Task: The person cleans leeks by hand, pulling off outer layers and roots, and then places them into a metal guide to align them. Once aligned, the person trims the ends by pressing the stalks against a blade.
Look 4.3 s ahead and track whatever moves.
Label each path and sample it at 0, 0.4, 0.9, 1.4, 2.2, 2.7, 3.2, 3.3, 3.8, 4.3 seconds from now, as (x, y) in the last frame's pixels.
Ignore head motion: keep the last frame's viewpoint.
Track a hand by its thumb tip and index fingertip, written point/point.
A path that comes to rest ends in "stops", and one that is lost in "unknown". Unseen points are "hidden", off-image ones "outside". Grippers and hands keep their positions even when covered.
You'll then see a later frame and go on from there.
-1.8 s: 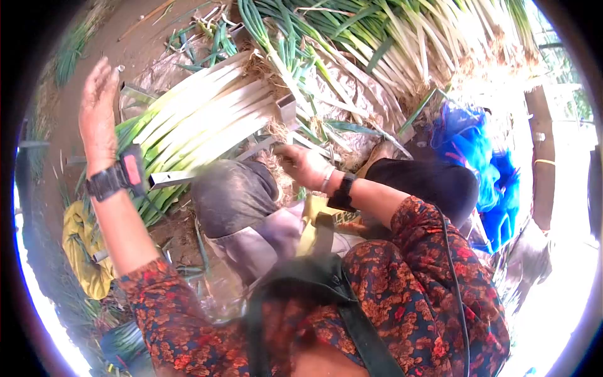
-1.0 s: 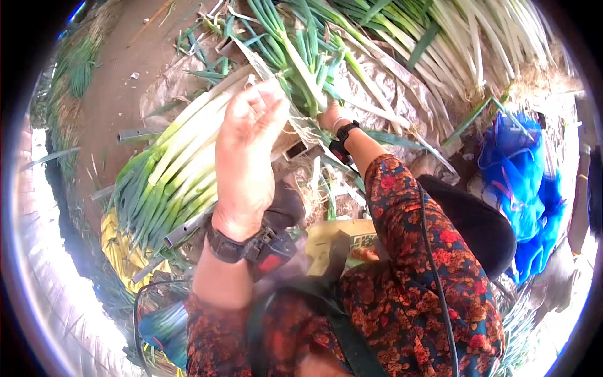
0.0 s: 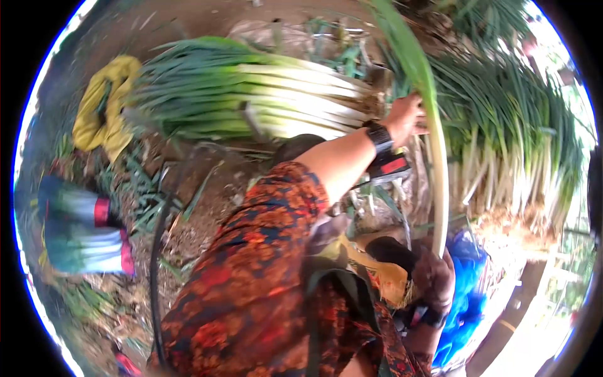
first handful of leeks: (432, 115) (355, 78) (267, 130) hidden hidden hidden hidden hidden hidden hidden
second handful of leeks: hidden hidden hidden (403, 159) (387, 145) (417, 137) (495, 186) (514, 189) (509, 193) (498, 226)
left hand: (419, 91)/(430, 102) (308, 27)/(311, 26) (220, 113)/(221, 114) (211, 105)/(203, 100) (413, 107)/(412, 98) (413, 96)/(406, 88) (441, 159)/(440, 144) (475, 214)/(492, 172) (496, 208)/(490, 191) (413, 185)/(408, 178)
right hand: (433, 250)/(423, 240) (407, 201)/(412, 195) (343, 131)/(346, 127) (334, 185)/(331, 174) (386, 185)/(399, 181) (434, 175)/(441, 171) (558, 264)/(563, 246) unknown

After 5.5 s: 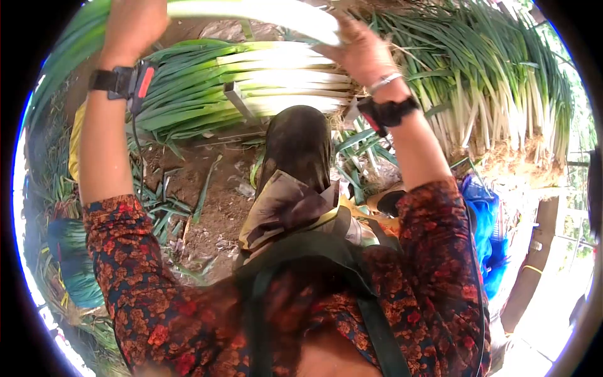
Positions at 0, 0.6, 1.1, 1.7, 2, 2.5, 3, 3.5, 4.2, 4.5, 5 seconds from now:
second handful of leeks: (219, 8) (263, 82) hidden hidden hidden hidden hidden hidden hidden hidden hidden
third handful of leeks: hidden hidden hidden (355, 123) (352, 118) (405, 101) (501, 120) (522, 159) outside (200, 32) (240, 80)
left hand: outside (238, 94)/(235, 80) (297, 5)/outside (386, 60)/(385, 59) (399, 64)/(398, 64) (394, 46)/(392, 48) (421, 77)/(418, 79) (499, 172)/(518, 127) outside (179, 38)/(181, 17) (238, 82)/(233, 71)
right hand: (318, 49)/(327, 16) (320, 92)/(314, 79) (342, 184)/(337, 182) (367, 157)/(371, 156) (365, 161)/(368, 158) (461, 123)/(458, 120) (564, 191)/(568, 186) unknown

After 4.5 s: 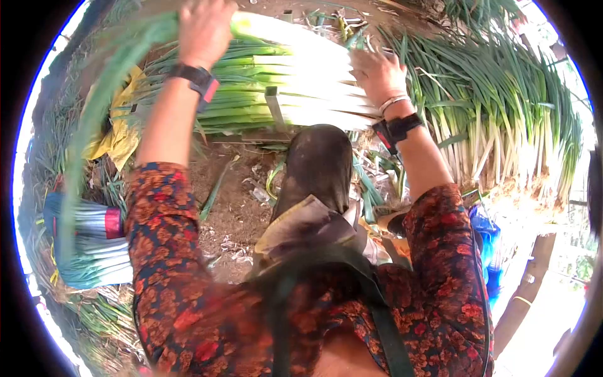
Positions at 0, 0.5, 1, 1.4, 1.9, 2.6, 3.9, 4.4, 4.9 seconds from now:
third handful of leeks: (251, 26) (275, 84) hidden hidden hidden hidden hidden hidden hidden
fourth handful of leeks: hidden hidden hidden hidden hidden hidden (380, 92) (382, 92) (430, 89)
left hand: (226, 28)/(233, 5) (274, 86)/(269, 73) (257, 124)/(243, 108) (187, 75)/(165, 83) (172, 77)/(159, 73) (399, 71)/(400, 65) (425, 77)/(424, 77) (420, 73)/(419, 72) (429, 101)/(431, 114)
right hand: (355, 71)/(357, 53) (361, 101)/(361, 84) (357, 103)/(361, 84) (356, 103)/(362, 85) (359, 102)/(362, 87) (371, 167)/(371, 172) (364, 136)/(364, 139) (370, 144)/(370, 146) (439, 132)/(432, 130)

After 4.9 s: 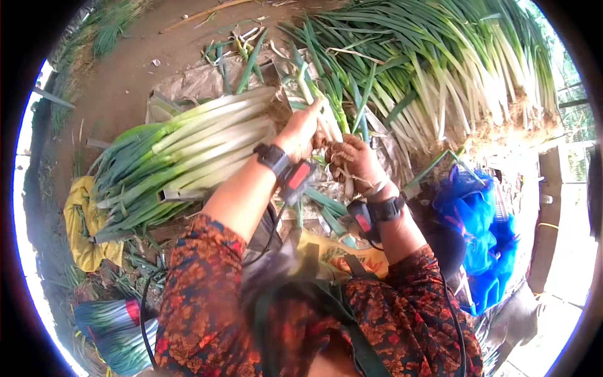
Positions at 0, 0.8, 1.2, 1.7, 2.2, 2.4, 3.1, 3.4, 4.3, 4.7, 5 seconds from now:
fourth handful of leeks: (309, 92) (341, 151) (322, 150) (199, 123) (167, 158) (169, 154) hidden hidden hidden hidden hidden
fifth handful of leeks: hidden hidden hidden hidden hidden hidden hidden hidden (415, 82) (370, 95) (401, 78)
left hand: (319, 104)/(331, 115) (348, 124)/(357, 128) (307, 86)/(317, 88) (168, 87)/(174, 85) (138, 161)/(145, 168) (152, 151)/(148, 147) (160, 154)/(159, 146) (155, 117)/(160, 105) (341, 129)/(344, 128) (326, 118)/(329, 115) (312, 109)/(313, 110)
right hand: (336, 143)/(328, 143) (341, 213)/(338, 207) (357, 288)/(356, 270) (323, 221)/(327, 194) (248, 116)/(246, 113) (251, 117)/(254, 116) (252, 149)/(237, 132) (307, 209)/(304, 200) (396, 119)/(403, 125) (343, 137)/(333, 135) (400, 93)/(390, 92)

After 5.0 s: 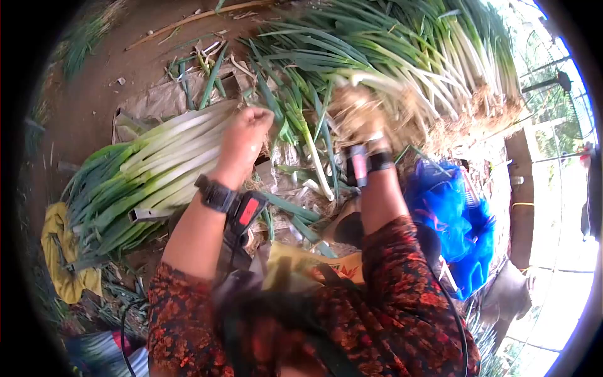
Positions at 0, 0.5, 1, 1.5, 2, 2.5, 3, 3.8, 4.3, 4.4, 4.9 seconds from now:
fifth handful of leeks: (358, 79) (330, 177) (281, 196) (127, 169) (157, 211) hidden hidden hidden hidden hidden hidden
sixth handful of leeks: (304, 134) (304, 134) (304, 134) (304, 134) (304, 134) (304, 134) (304, 134) (316, 139) (312, 129) (314, 126) (386, 184)
left hand: (273, 116)/(274, 117) (309, 127)/(339, 140) (264, 174)/(286, 147) (93, 167)/(98, 157) (130, 209)/(142, 202) (108, 229)/(106, 231) (102, 217)/(104, 217) (260, 119)/(253, 111) (260, 117)/(252, 113) (269, 117)/(261, 113) (372, 207)/(388, 161)
right hand: (357, 94)/(348, 94) (400, 327)/(373, 307) (339, 313)/(339, 304) (272, 188)/(257, 159) (228, 166)/(228, 159) (233, 173)/(226, 152) (232, 168)/(234, 160) (327, 188)/(338, 179) (321, 179)/(329, 178) (329, 172)/(334, 168) (479, 252)/(477, 234)

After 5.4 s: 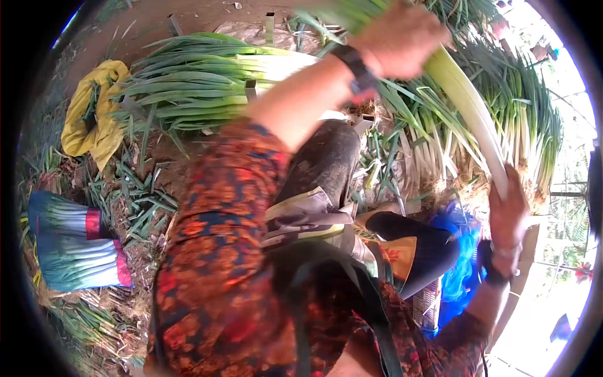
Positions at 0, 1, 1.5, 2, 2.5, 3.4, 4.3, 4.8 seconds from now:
sixth handful of leeks: (444, 72) (259, 75) hidden hidden hidden hidden hidden hidden
loose outer leek leaf: hidden (208, 55) (218, 57) (182, 74) (209, 29) hidden hidden hidden
left hand: (426, 58)/(445, 42) (262, 84)/(261, 74) (212, 55)/(213, 51) (252, 66)/(246, 70) (216, 11)/(214, 3) (234, 58)/(235, 53) (274, 25)/(277, 17) (418, 120)/(417, 119)
right hand: (497, 183)/(507, 164) (320, 88)/(331, 74) (319, 88)/(329, 76) unknown

